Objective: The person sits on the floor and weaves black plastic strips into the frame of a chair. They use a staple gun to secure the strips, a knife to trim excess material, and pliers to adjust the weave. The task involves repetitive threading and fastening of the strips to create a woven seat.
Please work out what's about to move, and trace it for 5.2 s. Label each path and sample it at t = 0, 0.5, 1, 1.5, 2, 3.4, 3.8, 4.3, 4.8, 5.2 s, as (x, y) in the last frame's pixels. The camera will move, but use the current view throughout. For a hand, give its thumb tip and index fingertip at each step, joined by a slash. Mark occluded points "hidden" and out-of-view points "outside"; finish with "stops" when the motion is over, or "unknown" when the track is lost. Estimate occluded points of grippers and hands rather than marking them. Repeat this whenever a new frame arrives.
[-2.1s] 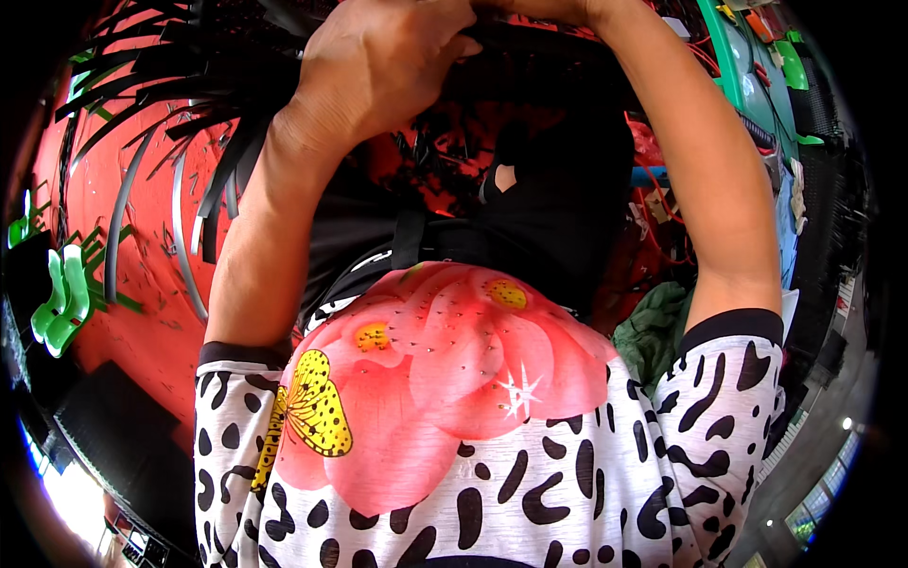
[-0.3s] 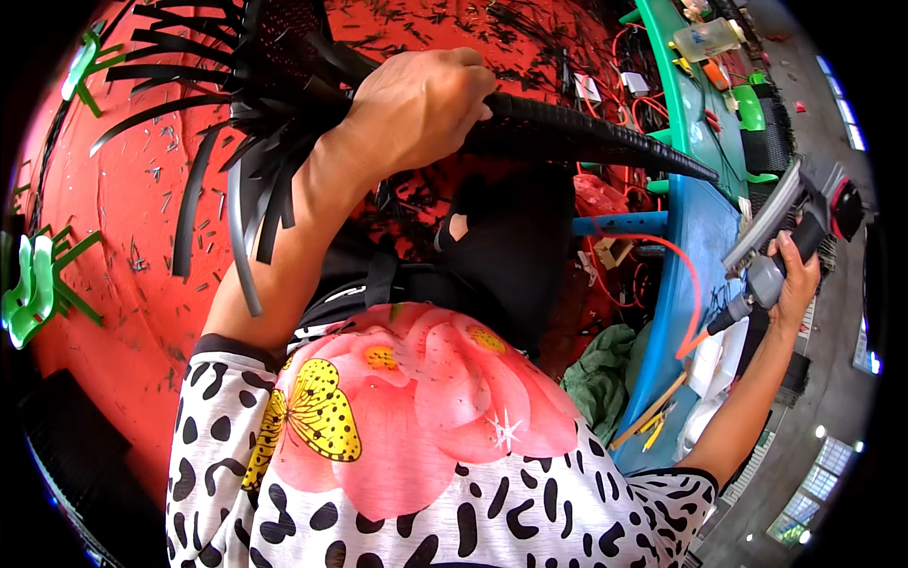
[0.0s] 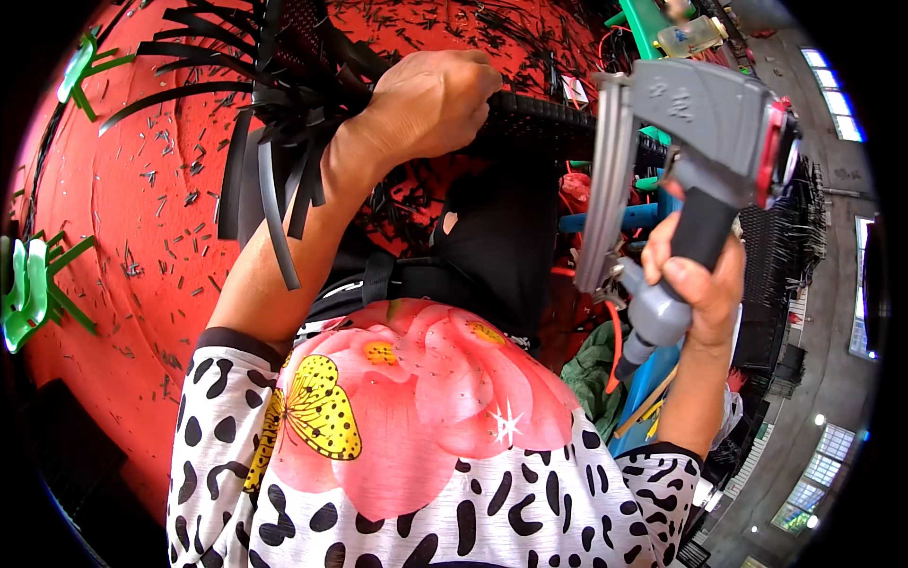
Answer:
black woven chair frame: (490, 128) (366, 101) (366, 102) (367, 94) (379, 100) (464, 105) (439, 99) (419, 107) (422, 107) (469, 102)
gray pneumatic staple gun: (688, 185) (637, 187) (626, 174) (625, 178) (684, 210) (692, 233) stops
wooden-handled hammer: (645, 405) (645, 405) (645, 405) (645, 405) (645, 405) (622, 403) (697, 366) (538, 91) (644, 146) (656, 359)
black plastic strip: hidden (544, 71) (532, 66) hidden hidden hidden (463, 34) (480, 27) (476, 32) (441, 16)
left hand: (477, 105)/(480, 85) (483, 104)/(486, 85) (484, 98)/(508, 62) (478, 94)/(511, 44) (482, 86)/(521, 43) (420, 54)/(438, 3) (446, 34)/(474, 3) (464, 30)/(487, 17) (460, 31)/(479, 7) (429, 30)/outside
right hand: (677, 264)/(671, 215) (619, 277)/(612, 254) (612, 268)/(602, 249) (619, 253)/(597, 213) (678, 274)/(659, 211) (638, 379)/(643, 383) (700, 354)/(715, 347) (567, 179)/(576, 107) (630, 191)/(652, 138) (654, 345)/(671, 340)

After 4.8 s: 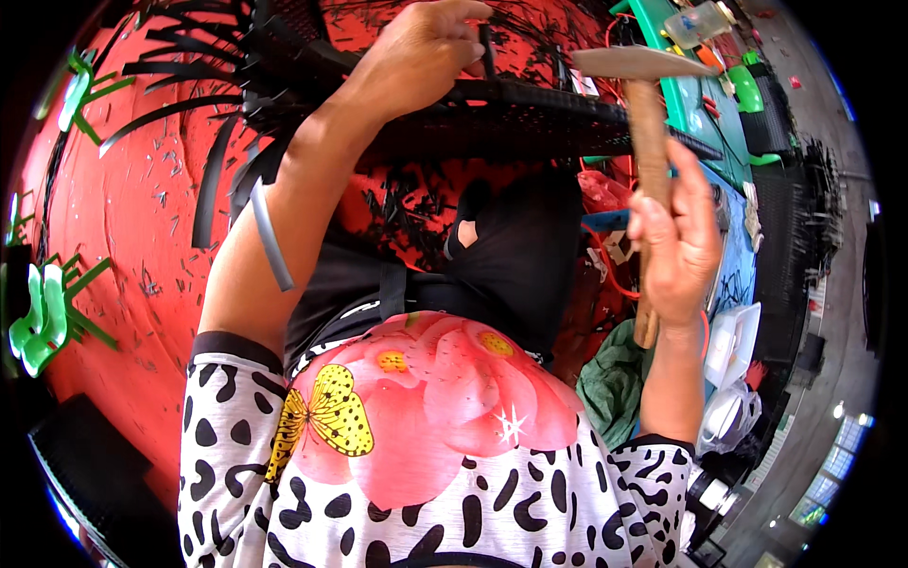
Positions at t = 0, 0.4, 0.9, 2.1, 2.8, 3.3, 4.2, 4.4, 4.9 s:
black woven chair frame: (440, 128) (486, 118) (483, 117) (459, 124) (468, 143) (464, 142) (351, 147) (347, 154) (350, 162)
wooden-handled hammer: (650, 163) (679, 361) (664, 390) (664, 390) (664, 390) (664, 390) hidden hidden hidden
yellow-handled pliers: (676, 414) (676, 414) (671, 407) (556, 105) (709, 286) hidden hidden hidden hidden
black plastic strip: (487, 50) (451, 35) (421, 17) (488, 83) hidden hidden hidden hidden hidden
black plastic strip: hidden hidden hidden hidden hidden hidden (574, 105) (570, 102) (517, 64)
left hand: (471, 51)/(487, 23) (441, 51)/(456, 11) (408, 24)/outside (481, 66)/(489, 69) (496, 114)/(488, 117) (488, 100)/(502, 17) (479, 147)/(474, 134) (477, 151)/(470, 139) (474, 154)/(467, 135)
right hand: (642, 203)/(662, 148) (678, 347)/(695, 342) (666, 395)/(677, 408) (565, 123)/(570, 88) (696, 289)/(715, 273) (658, 230)/(670, 204) (523, 118)/(518, 130) (528, 120)/(527, 151) (491, 67)/(524, 103)

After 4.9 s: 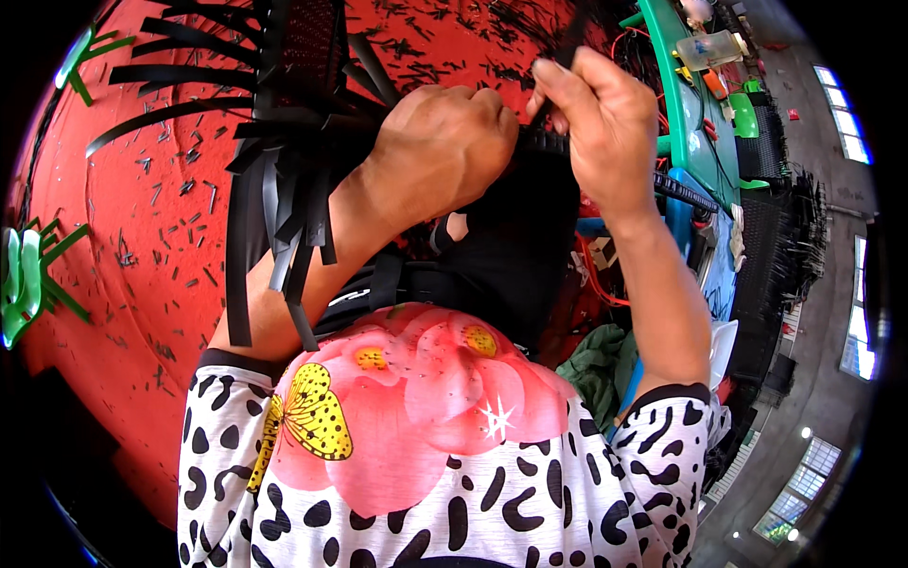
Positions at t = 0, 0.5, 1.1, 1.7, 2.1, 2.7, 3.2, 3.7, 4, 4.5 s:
black woven chair frame: (355, 139) (351, 131) (352, 110) (362, 88) (334, 94) (341, 101) (338, 103) (349, 122) (350, 125) (353, 118)
black plastic strip: (560, 64) (497, 61) (502, 75) (506, 80) (494, 91) (502, 122) (536, 145) (525, 123) (518, 91) (494, 90)
left hand: (490, 147)/(487, 127) (486, 145)/(500, 120) (483, 150)/(511, 122) (469, 123)/(514, 105) (466, 127)/(510, 109) (465, 127)/(498, 108) (469, 132)/(503, 108) (497, 147)/(489, 125) (496, 143)/(487, 119) (480, 143)/(496, 116)
right hand: (534, 61)/(558, 105) (484, 66)/(517, 87) (506, 94)/(486, 24) (503, 76)/(484, 71) (479, 103)/(471, 103) (498, 157)/(514, 127) (568, 141)/(560, 139) (541, 82)/(532, 100) (512, 33)/(515, 57) (473, 62)/(487, 76)

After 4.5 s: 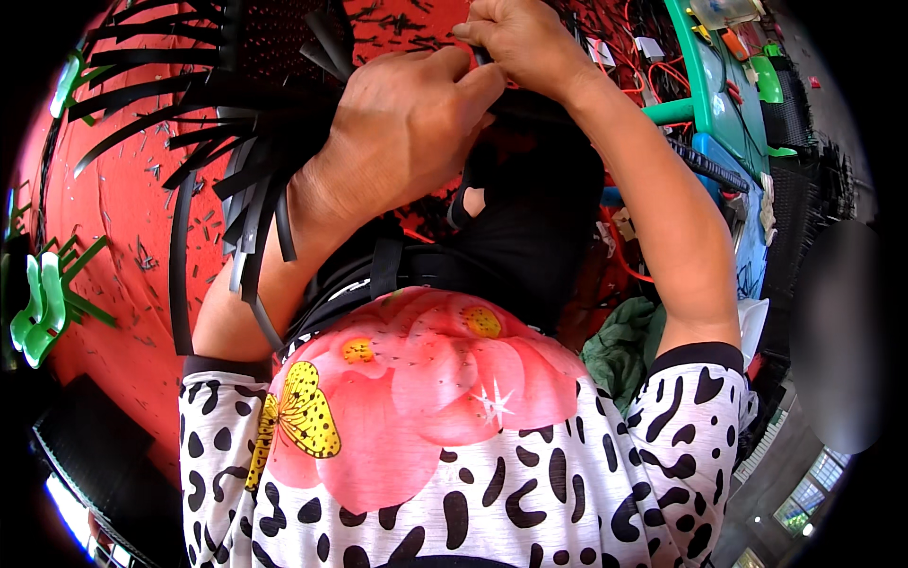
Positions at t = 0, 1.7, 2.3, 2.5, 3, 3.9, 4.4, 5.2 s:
black woven chair frame: (326, 106) (351, 88) (393, 71) (394, 75) (411, 65) (463, 105) (399, 118) (342, 112)
gray pneumatic staple gun: hidden (804, 273) (693, 220) (694, 221) (700, 212) (746, 259) (720, 223) (715, 238)
black plastic strip: (482, 57) hidden hidden hidden hidden hidden (436, 67) (345, 67)
left hand: (469, 117)/(482, 86) (481, 112)/(498, 85) (519, 110)/(537, 92) (523, 108)/(540, 93) (526, 110)/(541, 98) (469, 116)/(479, 85) (407, 115)/(437, 33) (378, 127)/(401, 122)
right hand: (457, 28)/(477, 43) (792, 290)/(796, 262) (661, 320)/(657, 295) (659, 323)/(654, 301) (666, 307)/(665, 307) (740, 250)/(739, 250) (714, 205)/(724, 215) (676, 308)/(692, 301)

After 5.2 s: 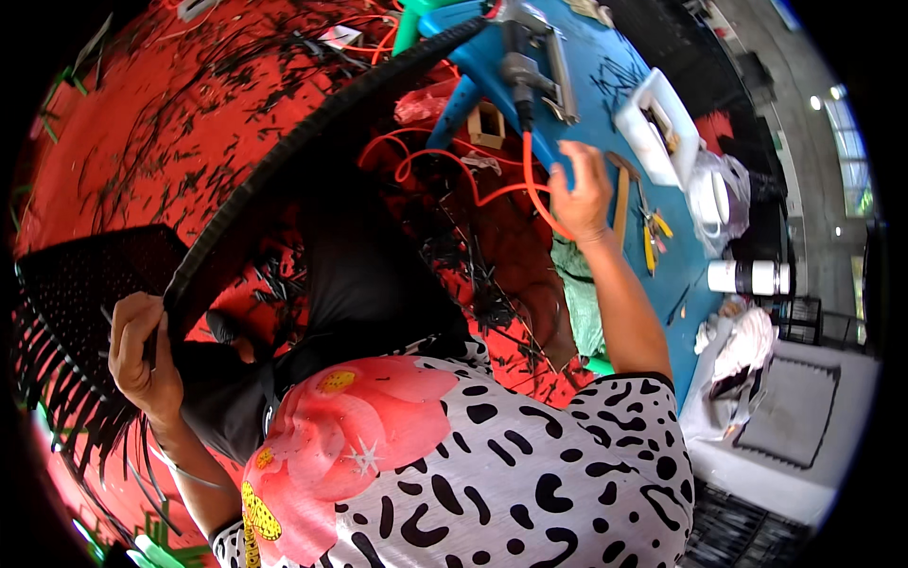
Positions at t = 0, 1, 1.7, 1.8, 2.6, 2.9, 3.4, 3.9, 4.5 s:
black woven chair frame: (199, 284) (246, 228) (187, 332) (186, 333) (223, 284) (223, 284) (223, 284) (209, 297) (207, 290)
yellow-handled pliers: (651, 230) (684, 144) (146, 335) (146, 334) (563, 144) (671, 216) hidden hidden hidden
black plastic strip: (111, 319) (181, 324) (192, 336) (192, 336) hidden hidden hidden hidden hidden
left hand: (160, 319)/(158, 310) (179, 313)/(168, 309) (186, 328)/(173, 322) (188, 329)/(175, 322) (317, 359)/(301, 369) (321, 324)/(312, 325) (327, 320)/(322, 296) (243, 287)/(223, 271) (246, 283)/(228, 274)
right hand: (565, 161)/(570, 141) (680, 151)/(682, 132) (270, 240)/(210, 218) (270, 239)/(211, 215) (564, 156)/(574, 119) (663, 209)/(676, 215) (657, 218)/(679, 214) (687, 178)/(713, 178) (380, 202)/(356, 163)

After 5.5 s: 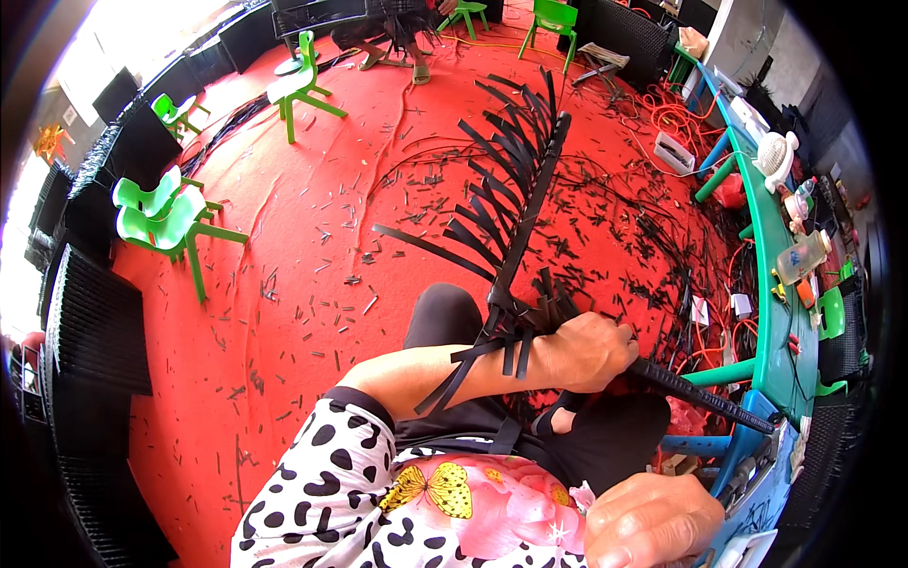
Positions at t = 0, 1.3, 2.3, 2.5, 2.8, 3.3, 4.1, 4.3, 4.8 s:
black woven chair frame: (532, 312) (603, 309) (601, 311) (604, 315) (604, 322) (614, 328) (613, 332) (611, 333) (610, 338)
flat metal knife: hidden (609, 371) (612, 360) (610, 371) (611, 371) (606, 386) (601, 407) (597, 413) (594, 419)
left hand: (615, 368)/(615, 355) (632, 308)/(638, 294) (633, 307)/(636, 293) (632, 312)/(634, 298) (630, 320)/(635, 306) (626, 332)/(633, 317) (619, 343)/(630, 328) (618, 346)/(630, 330) (615, 352)/(631, 336)
right hand: outside/(590, 564) (613, 360)/(608, 351) (608, 349)/(619, 335) (608, 357)/(616, 340) (607, 358)/(618, 345) (606, 379)/(614, 361) (617, 393)/(614, 375) stops

